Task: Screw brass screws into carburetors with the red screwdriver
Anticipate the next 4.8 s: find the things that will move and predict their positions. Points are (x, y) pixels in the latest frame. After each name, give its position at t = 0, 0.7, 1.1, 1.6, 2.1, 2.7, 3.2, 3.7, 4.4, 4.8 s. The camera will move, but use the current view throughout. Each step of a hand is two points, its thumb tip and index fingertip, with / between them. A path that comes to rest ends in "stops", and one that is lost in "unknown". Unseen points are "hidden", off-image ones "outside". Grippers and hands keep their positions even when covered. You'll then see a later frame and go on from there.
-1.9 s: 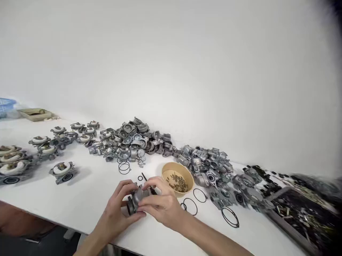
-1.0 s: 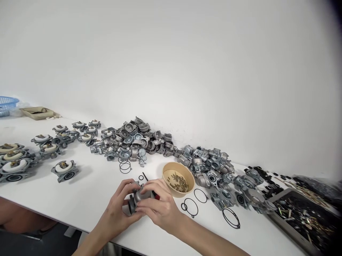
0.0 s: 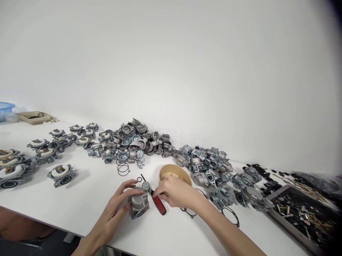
red-handled screwdriver: (156, 199) (156, 195) (166, 171) (165, 167) (160, 168) (158, 169) (159, 169) (156, 174) (158, 177) (161, 176)
left hand: (130, 200)/(141, 192) (139, 207)/(143, 192) stops
right hand: (165, 193)/(161, 205) (161, 198)/(156, 202) (170, 175)/(163, 169) (165, 166)/(160, 149) (159, 168)/(155, 150) (157, 170)/(151, 152) (159, 170)/(154, 151) (155, 180)/(149, 162) (156, 185)/(149, 169) (158, 181)/(148, 162)

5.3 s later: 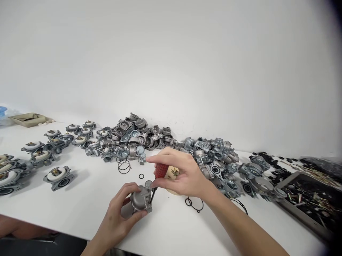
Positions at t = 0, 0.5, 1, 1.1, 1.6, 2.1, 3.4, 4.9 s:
red-handled screwdriver: (160, 175) (160, 178) (161, 173) (160, 178) (162, 182) (166, 177) (163, 166) (166, 167)
right hand: (154, 182)/(146, 162) (158, 180)/(144, 165) (156, 180)/(147, 163) (159, 180)/(146, 168) (158, 187)/(150, 177) (160, 185)/(159, 178) (162, 167)/(159, 162) (165, 164)/(164, 168)

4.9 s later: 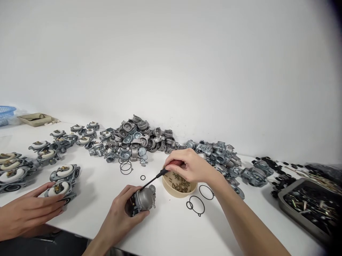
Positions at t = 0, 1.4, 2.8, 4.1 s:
grey metal carburetor with cover: (144, 199) (135, 202) (137, 201) (139, 199)
red-handled screwdriver: (168, 169) (186, 188) stops
left hand: (145, 208)/(144, 191) (142, 215)/(134, 196) (144, 212)/(135, 194) (145, 211)/(135, 193)
right hand: (167, 166)/(166, 169) outside outside outside

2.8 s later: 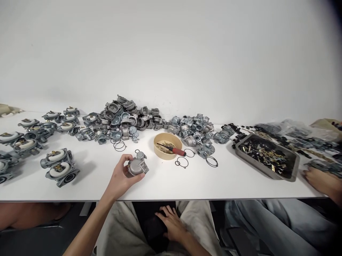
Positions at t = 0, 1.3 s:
right hand: (167, 238)/(156, 214) (170, 231)/(161, 210)

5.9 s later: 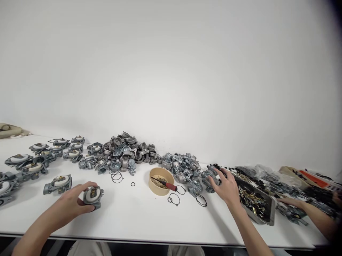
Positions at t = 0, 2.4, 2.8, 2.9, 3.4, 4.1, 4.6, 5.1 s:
grey metal float bowl cover: hidden hidden hidden (157, 160) (155, 160) (162, 149) (152, 180) (151, 181)
right hand: (209, 176)/(211, 169) (175, 178)/(170, 168) (157, 162)/(157, 160) (155, 162)/(155, 160) (153, 162)/(154, 159) (164, 144)/(162, 146) (151, 167)/(150, 172) (144, 178)/(143, 178)

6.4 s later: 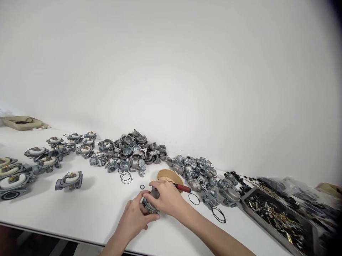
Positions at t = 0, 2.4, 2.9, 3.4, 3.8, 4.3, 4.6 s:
red-handled screwdriver: (181, 187) (190, 179) (191, 175) (192, 171) (175, 169) (167, 182) (169, 181)
grey metal float bowl cover: (154, 195) hidden hidden (152, 207) (155, 203) stops
right hand: (145, 194)/(149, 191) (194, 172)/(191, 171) (197, 171)/(195, 169) (200, 170)/(197, 166) (177, 169)/(173, 172) (170, 184)/(165, 186) (173, 183)/(169, 185)

